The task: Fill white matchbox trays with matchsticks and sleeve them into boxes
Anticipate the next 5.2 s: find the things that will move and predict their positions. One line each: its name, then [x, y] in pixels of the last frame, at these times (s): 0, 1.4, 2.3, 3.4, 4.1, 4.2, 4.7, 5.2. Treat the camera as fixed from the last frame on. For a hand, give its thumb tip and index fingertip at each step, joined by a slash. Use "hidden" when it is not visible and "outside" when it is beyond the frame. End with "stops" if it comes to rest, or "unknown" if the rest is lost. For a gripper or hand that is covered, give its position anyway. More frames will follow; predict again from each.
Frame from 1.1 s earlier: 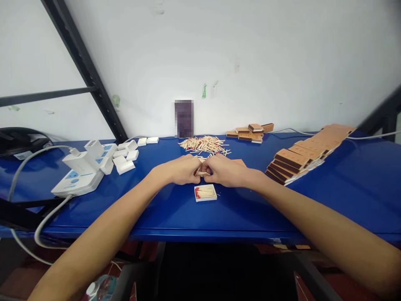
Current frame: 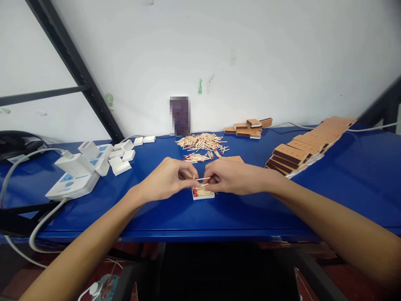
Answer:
small bunch of matchsticks: [202, 179] [200, 187] hidden hidden hidden hidden hidden hidden
small bunch of matchsticks: hidden hidden [191, 164] [197, 173] stops
left hand: [202, 184]/[198, 184] [201, 197]/[206, 188] [179, 163]/[185, 160] [187, 170]/[193, 171] [186, 164]/[193, 165] [189, 166]/[194, 165] [194, 174]/[195, 169] [192, 174]/[194, 169]
right hand: [205, 188]/[213, 191] [219, 153]/[214, 157] [197, 166]/[195, 167] [208, 159]/[204, 160] [201, 162]/[203, 164] [199, 163]/[201, 166] [198, 165]/[201, 168] [195, 165]/[198, 169]

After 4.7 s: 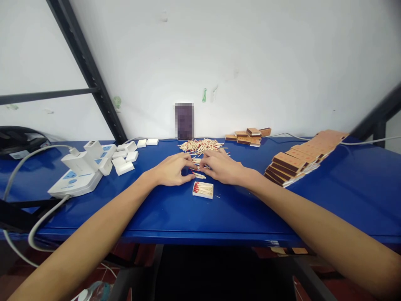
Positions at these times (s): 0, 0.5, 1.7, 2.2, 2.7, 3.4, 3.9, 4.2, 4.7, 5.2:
brown matchbox sleeve: [236, 166] [236, 166] [236, 166] [236, 166] [236, 166] [236, 166] [235, 168] [235, 169] [223, 190] [223, 190]
small bunch of matchsticks: [199, 175] [199, 174] [196, 176] [192, 178] [196, 176] [203, 187] hidden hidden hidden hidden
left hand: [196, 177]/[197, 173] [194, 177]/[197, 172] [189, 175]/[185, 179] [183, 181]/[183, 181] [188, 181]/[188, 179] [196, 189]/[201, 182] [198, 200]/[199, 182] [198, 199]/[190, 185] [200, 198]/[193, 187] [200, 197]/[203, 180]
right hand: [201, 168]/[203, 172] [197, 168]/[200, 172] [207, 166]/[204, 167] [204, 167]/[197, 170] [210, 159]/[202, 161] [210, 188]/[208, 185] [224, 176]/[217, 172] [238, 175]/[230, 168] [226, 196]/[219, 189] [225, 195]/[215, 188]

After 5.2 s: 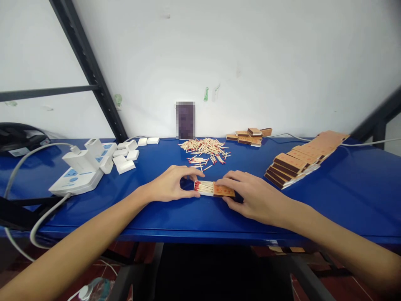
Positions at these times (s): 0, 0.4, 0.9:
left hand: [201, 197]/[204, 179] [201, 191]/[208, 182] [201, 187]/[208, 176]
right hand: [226, 195]/[216, 188] [227, 195]/[217, 184] [226, 192]/[220, 180]

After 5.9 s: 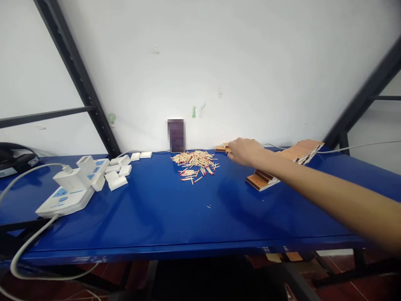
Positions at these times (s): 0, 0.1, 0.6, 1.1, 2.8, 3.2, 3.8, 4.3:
white matchbox tray: [118, 183] [118, 183] [150, 193] [181, 203] stops
brown matchbox sleeve: hidden [240, 153] [242, 153] [238, 161] [226, 181] stops

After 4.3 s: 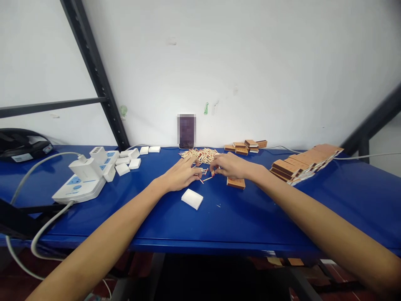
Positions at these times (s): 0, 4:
left hand: [200, 177]/[199, 178] [222, 167]/[211, 164]

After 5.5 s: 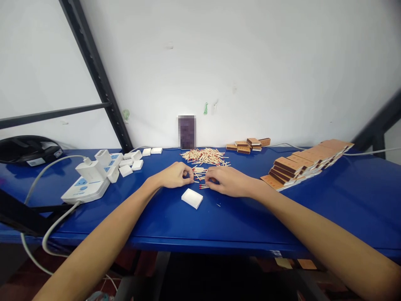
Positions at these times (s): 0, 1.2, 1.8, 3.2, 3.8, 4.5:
left hand: [193, 182]/[192, 184] [196, 178]/[200, 180] [195, 179]/[201, 180] [188, 178]/[193, 184] [189, 180]/[197, 183] [190, 183]/[199, 185]
right hand: [208, 183]/[209, 186] [211, 178]/[210, 180] [209, 178]/[209, 180] [208, 178]/[202, 177] [213, 178]/[210, 182] [208, 179]/[208, 181]

